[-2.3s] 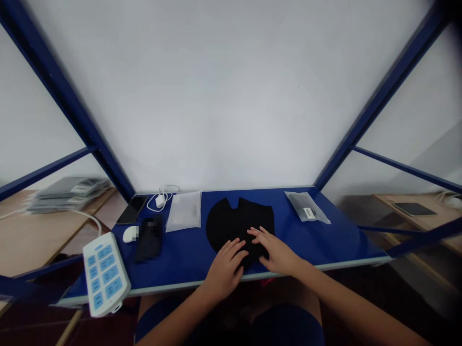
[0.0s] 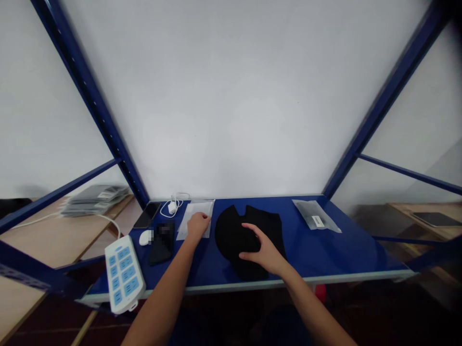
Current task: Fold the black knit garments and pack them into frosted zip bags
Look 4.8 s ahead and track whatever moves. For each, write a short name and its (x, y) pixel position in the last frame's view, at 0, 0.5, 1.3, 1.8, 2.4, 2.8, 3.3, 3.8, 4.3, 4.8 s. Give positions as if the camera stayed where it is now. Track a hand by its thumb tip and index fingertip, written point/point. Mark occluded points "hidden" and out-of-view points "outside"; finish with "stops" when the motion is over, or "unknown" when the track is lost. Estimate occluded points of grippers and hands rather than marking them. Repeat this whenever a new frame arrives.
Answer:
black knit balaclava: (249, 252) (234, 258) (241, 268) (264, 270) (254, 265) (255, 254) (244, 253) (238, 255) (232, 259) (233, 253)
frosted zip bag: (196, 218) (222, 245) (208, 242) (228, 247) (218, 258) (219, 252) (219, 252) (213, 263) (208, 272) (214, 259)
left hand: (209, 217)/(208, 219) (222, 241)/(223, 244) (197, 223)/(197, 226) (221, 238)/(221, 244) (233, 239)/(232, 245) (237, 255)/(236, 258) (227, 236)/(229, 243) (219, 238)/(223, 221) (222, 234)/(220, 238) (225, 229)/(226, 232)
right hand: (242, 256)/(243, 225) (237, 273)/(225, 233) (252, 279)/(231, 255) (265, 275)/(261, 240) (250, 247)/(256, 245) (254, 239)/(259, 237) (243, 241)/(253, 237) (233, 254)/(239, 239) (228, 259)/(231, 238) (228, 252)/(224, 239)

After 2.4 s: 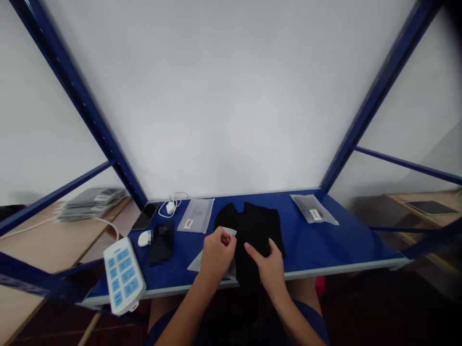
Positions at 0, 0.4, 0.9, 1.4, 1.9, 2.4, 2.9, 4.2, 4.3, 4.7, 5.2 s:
black knit balaclava: (252, 260) (253, 250) (242, 250) (236, 251) (230, 255) (232, 249) (236, 235) (239, 238) (239, 239) (234, 233) (233, 240)
frosted zip bag: (216, 255) (217, 250) (217, 249) (211, 261) (207, 269) (212, 256) (219, 215) (232, 212) (235, 213) (233, 212) (232, 228)
left hand: (231, 235)/(230, 242) (235, 251)/(234, 254) (226, 233)/(228, 240) (218, 236)/(221, 218) (221, 231)/(219, 235) (223, 226)/(224, 229) (226, 228)/(225, 221) (229, 243)/(230, 234) (229, 244)/(232, 232) (221, 237)/(220, 225) (239, 258)/(244, 250)
right hand: (248, 243)/(254, 241) (252, 235)/(257, 233) (241, 237)/(251, 233) (232, 250)/(237, 235) (227, 256)/(229, 235) (227, 249)/(222, 236) (232, 224)/(232, 216) (249, 223)/(254, 223) (249, 223)/(252, 225) (244, 225)/(249, 227) (243, 229)/(251, 227)

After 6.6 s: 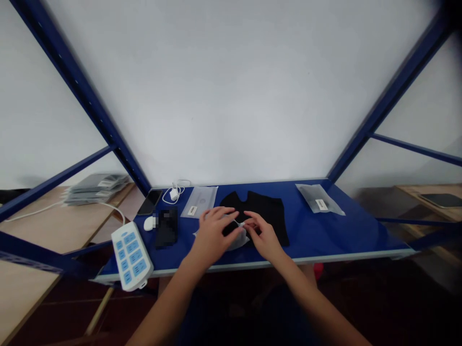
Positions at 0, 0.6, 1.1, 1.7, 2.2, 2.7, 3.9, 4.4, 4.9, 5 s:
black knit balaclava: (231, 232) (241, 239) (236, 238) (271, 217) hidden hidden hidden hidden hidden hidden
black knit balaclava: (256, 211) (256, 211) (256, 211) (256, 211) (256, 211) (252, 230) (248, 233) (240, 240) (235, 239) (239, 237)
frosted zip bag: (232, 235) (240, 238) (239, 237) (271, 216) (302, 202) stops
left hand: (238, 227)/(239, 215) (238, 227)/(239, 232) (214, 229)/(216, 233) (232, 237)/(233, 223) (239, 263)/(242, 253) (228, 205)/(223, 197) (236, 233)/(232, 219) (220, 236)/(212, 231) (225, 234)/(226, 224) (235, 236)/(237, 225)
right hand: (247, 227)/(244, 214) (254, 223)/(261, 215) (264, 219)/(270, 214) (294, 209)/(290, 209) (323, 210)/(325, 211) (271, 206)/(266, 200) (244, 239)/(246, 222) (221, 226)/(212, 222) (233, 209)/(226, 211) (243, 209)/(236, 212)

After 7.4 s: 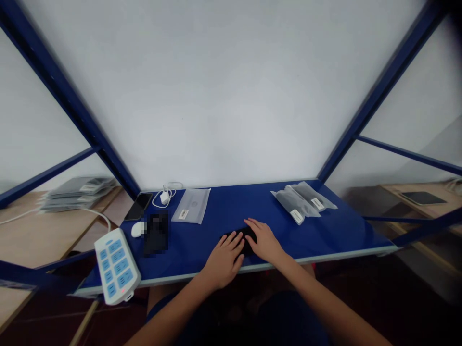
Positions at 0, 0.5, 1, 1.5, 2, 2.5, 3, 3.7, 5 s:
black knit balaclava: (243, 240) (241, 242) (246, 232) (247, 244) (237, 253) (234, 249) (246, 255) (246, 241) (238, 240)
frosted zip bag: (191, 206) (191, 206) (191, 206) (196, 205) (223, 230) (223, 228) (225, 226) (226, 226) (225, 233)
left hand: (243, 256)/(249, 241) (238, 243)/(239, 236) (235, 229)/(231, 221) (208, 212)/(207, 213) (224, 228)/(225, 233) (208, 223)/(211, 223) (215, 226)/(216, 230) (234, 236)/(232, 241) (234, 239)/(237, 233)
right hand: (251, 237)/(245, 227) (248, 234)/(253, 213) (251, 222)/(250, 218) (246, 236)/(249, 215) (236, 257)/(228, 229) (239, 254)/(229, 244) (242, 250)/(240, 237) (253, 234)/(262, 245) (237, 245)/(233, 228)

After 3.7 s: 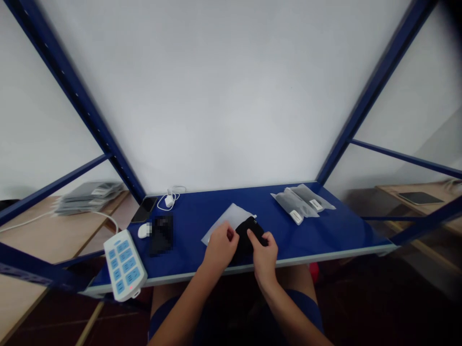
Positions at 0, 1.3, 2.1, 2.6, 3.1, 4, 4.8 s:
black knit balaclava: (245, 238) (238, 237) (233, 238) (232, 240) hidden hidden hidden
frosted zip bag: (227, 224) (227, 230) (235, 234) (232, 236) (230, 239) (253, 238) (249, 216)
left hand: (234, 233)/(233, 238) (234, 236)/(237, 230) (225, 234)/(223, 220) (210, 227)/(210, 227) (256, 229)/(260, 233) (244, 227)/(246, 230) (238, 206)/(241, 206)
right hand: (252, 231)/(261, 242) (237, 241)/(233, 226) (256, 226)/(253, 226) (260, 227)/(258, 229) (259, 232)/(253, 231) (272, 220)/(268, 219) (263, 209)/(259, 207)

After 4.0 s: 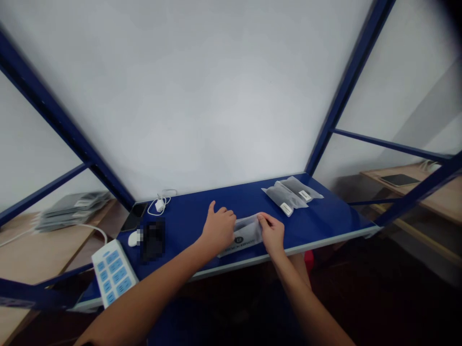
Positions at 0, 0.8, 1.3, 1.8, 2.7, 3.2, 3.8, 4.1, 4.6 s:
frosted zip bag: (242, 235) (237, 214) (260, 205) (258, 199) (256, 191) (229, 206) (221, 207) (220, 210) (223, 211)
left hand: (233, 225)/(236, 228) (225, 204)/(229, 204) (224, 224)/(225, 217) (226, 223)/(225, 217) (212, 217)/(205, 208) (207, 214)/(204, 207) (219, 221)/(223, 221) (214, 219)/(217, 217) (219, 219)/(222, 217)
right hand: (260, 215)/(257, 214) (251, 205)/(247, 203) (252, 224)/(250, 221) (258, 211)/(265, 195) (242, 213)/(242, 207) (240, 219)/(243, 218) (238, 218)/(235, 213) (228, 216)/(227, 216) (232, 215)/(231, 215)

